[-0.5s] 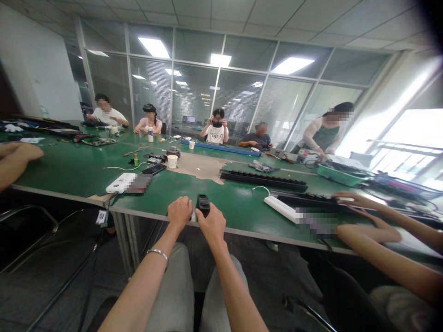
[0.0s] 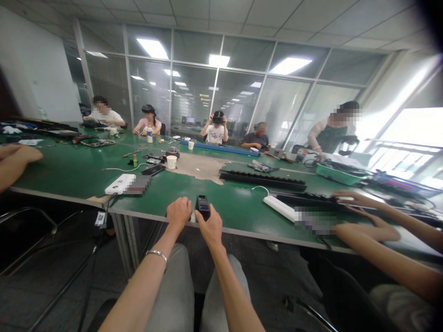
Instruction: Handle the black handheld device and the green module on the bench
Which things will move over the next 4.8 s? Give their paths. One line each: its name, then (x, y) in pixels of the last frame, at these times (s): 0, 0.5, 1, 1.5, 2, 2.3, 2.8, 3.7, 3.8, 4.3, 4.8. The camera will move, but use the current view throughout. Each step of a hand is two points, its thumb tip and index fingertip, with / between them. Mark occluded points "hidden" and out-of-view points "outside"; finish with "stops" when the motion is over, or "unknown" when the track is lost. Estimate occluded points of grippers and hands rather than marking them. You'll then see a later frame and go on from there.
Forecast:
black handheld device casing: (203, 206) (203, 207) (218, 198) (220, 210) (224, 210) (224, 210) (221, 199) (202, 206) stops

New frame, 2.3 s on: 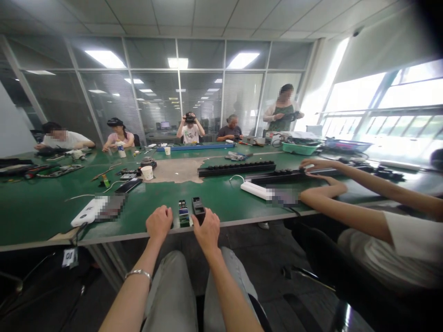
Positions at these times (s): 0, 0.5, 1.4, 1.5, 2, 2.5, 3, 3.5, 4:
black handheld device casing: (199, 209) (191, 200) (176, 212) (176, 212) (176, 213) (176, 210) (192, 204) (191, 211) (192, 212)
right hand: (196, 216)/(204, 209) (189, 205)/(197, 201) (173, 220)/(180, 216) (173, 221)/(180, 216) (171, 219)/(182, 211) (173, 215)/(181, 210) (190, 209)/(198, 204) (190, 217)/(198, 212) (190, 217)/(200, 209)

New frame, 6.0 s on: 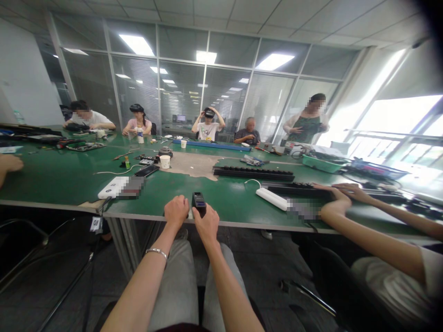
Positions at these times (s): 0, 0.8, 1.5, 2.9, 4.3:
black handheld device casing: (199, 204) (214, 197) (212, 205) (200, 202) (215, 205)
right hand: (197, 208)/(202, 206) (211, 201)/(218, 197) (211, 211)/(223, 204) (197, 206)/(204, 206) (213, 209)/(219, 206)

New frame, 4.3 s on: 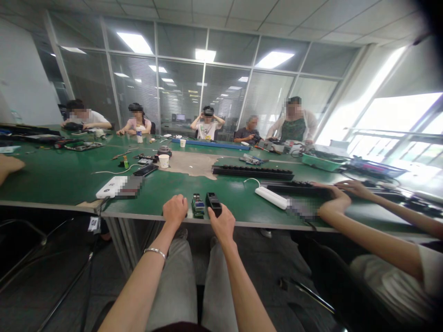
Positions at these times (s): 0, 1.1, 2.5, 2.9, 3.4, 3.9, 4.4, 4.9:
black handheld device casing: (213, 204) (201, 195) (200, 203) (200, 202) (214, 201) (213, 204) (214, 204) (204, 197)
right hand: (212, 208)/(218, 205) (199, 199)/(203, 199) (197, 207)/(203, 206) (197, 206)/(203, 204) (212, 204)/(218, 200) (211, 210)/(222, 204) (212, 209)/(219, 205) (201, 199)/(207, 199)

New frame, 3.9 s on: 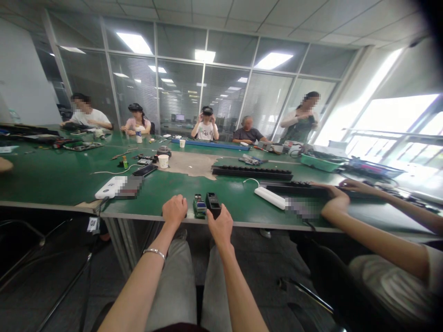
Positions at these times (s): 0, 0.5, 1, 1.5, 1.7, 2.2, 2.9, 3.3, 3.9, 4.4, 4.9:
black handheld device casing: (213, 205) (214, 205) (203, 198) (200, 204) (200, 205) (200, 204) (214, 205) (214, 206) (214, 205) (202, 197) (200, 205)
right hand: (210, 210)/(221, 204) (211, 209)/(219, 205) (201, 200)/(206, 199) (197, 209)/(205, 205) (196, 211)/(206, 206) (197, 208)/(203, 205) (213, 208)/(218, 204) (212, 211)/(225, 204) (213, 210)/(221, 205) (201, 201)/(207, 198) (197, 210)/(205, 205)

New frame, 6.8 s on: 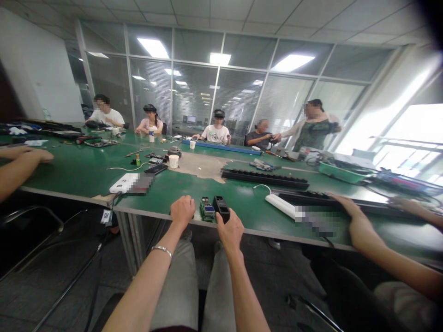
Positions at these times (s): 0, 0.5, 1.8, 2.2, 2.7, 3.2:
black handheld device casing: (221, 208) (214, 201) (203, 206) (205, 205) (222, 200) (224, 208)
right hand: (220, 214)/(230, 209) (213, 205)/(220, 202) (198, 213)/(209, 207) (201, 209)/(210, 205) (219, 203)/(228, 201) (219, 213)/(233, 207)

